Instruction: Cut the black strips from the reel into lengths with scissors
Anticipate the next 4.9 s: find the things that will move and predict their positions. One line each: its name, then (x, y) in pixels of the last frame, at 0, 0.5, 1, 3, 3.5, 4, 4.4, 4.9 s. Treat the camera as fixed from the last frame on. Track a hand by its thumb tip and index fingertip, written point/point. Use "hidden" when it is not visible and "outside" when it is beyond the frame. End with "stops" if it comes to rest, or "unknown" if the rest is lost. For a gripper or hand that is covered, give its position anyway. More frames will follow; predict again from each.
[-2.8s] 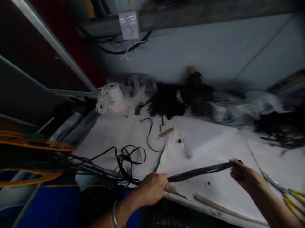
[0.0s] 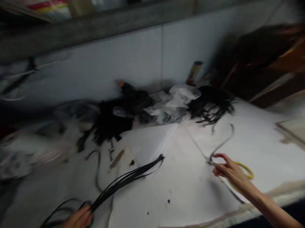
bundle of long black strips: hidden (86, 222) outside (104, 223) (104, 224) (97, 223) (89, 227) (89, 222)
single short black strip: (223, 143) outside (64, 221) hidden hidden hidden hidden hidden
right hand: (213, 164)/(212, 159) outside outside (141, 200)/(141, 202) (150, 213)/(154, 212) (150, 199)/(153, 211) (151, 194)/(152, 200) (117, 201)/(117, 190)

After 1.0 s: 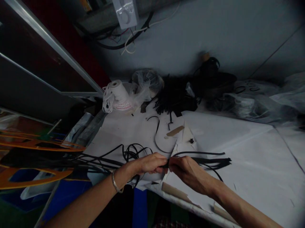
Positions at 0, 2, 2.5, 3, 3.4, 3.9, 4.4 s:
bundle of long black strips: (168, 164) (188, 173) (208, 174) (195, 169) (186, 168) (180, 164) (171, 163)
right hand: (173, 166)/(175, 173) (221, 177)/(219, 179) (265, 196)/(250, 196) (248, 183)/(254, 195) (246, 180)/(240, 184) (211, 164)/(199, 156) (174, 163)/(176, 170)

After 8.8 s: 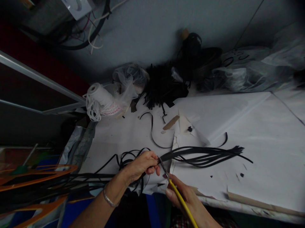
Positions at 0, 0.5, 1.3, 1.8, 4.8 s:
yellow-handled scissors: (176, 191) (175, 192) (173, 190) (173, 190) (293, 129)
right hand: (165, 188)/(162, 178) (164, 194)/(166, 173) (162, 188)/(167, 187) (162, 185)/(169, 185) outside

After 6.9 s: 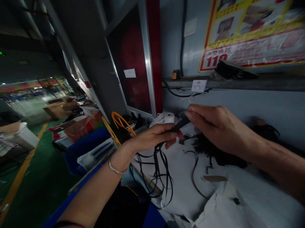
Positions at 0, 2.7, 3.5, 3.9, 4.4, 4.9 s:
bundle of long black strips: (174, 128) (140, 199) (114, 177) (114, 166) (118, 160) (116, 170)
left hand: (179, 134)/(182, 138) (147, 209)/(149, 217) (104, 190)/(112, 184) (105, 173)/(114, 161) (108, 173)/(119, 159) (109, 177)/(117, 175)
right hand: (186, 113)/(197, 125) (152, 223)/(142, 216) (116, 175)/(115, 184) (113, 160)/(113, 170) (115, 162)/(115, 170) (119, 172)/(118, 173)

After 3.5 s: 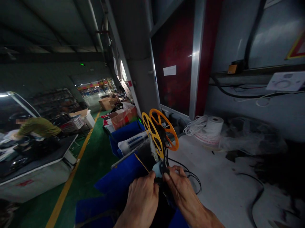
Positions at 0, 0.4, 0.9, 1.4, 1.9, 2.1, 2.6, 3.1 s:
bundle of long black strips: (161, 174) (161, 163) (164, 158) (162, 168) (166, 174) (168, 172) (168, 167) (173, 174)
left hand: (151, 183)/(157, 180) (152, 167)/(161, 158) (154, 167)/(164, 157) (155, 171)/(162, 173) (167, 174)/(160, 170) (166, 172)/(161, 171) (165, 172)/(169, 171) (169, 174)/(164, 187)
right hand: (166, 174)/(163, 182) (162, 157)/(160, 166) (162, 159)/(161, 167) (165, 170)/(163, 171) (166, 169)/(166, 175) (169, 166)/(169, 174) (169, 163)/(170, 171) (174, 161)/(176, 168)

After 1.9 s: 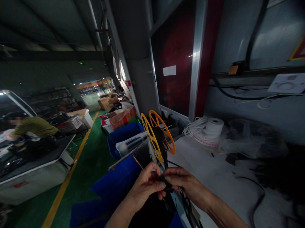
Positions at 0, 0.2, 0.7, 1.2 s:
bundle of long black strips: (165, 182) (166, 180) (166, 174) (173, 183)
left hand: (165, 183)/(158, 177) (164, 180)/(159, 179) (163, 180)/(167, 179) (167, 184)/(162, 198)
right hand: (165, 178)/(164, 184) (168, 174)/(167, 182) (168, 171)/(169, 179) (174, 168)/(175, 175)

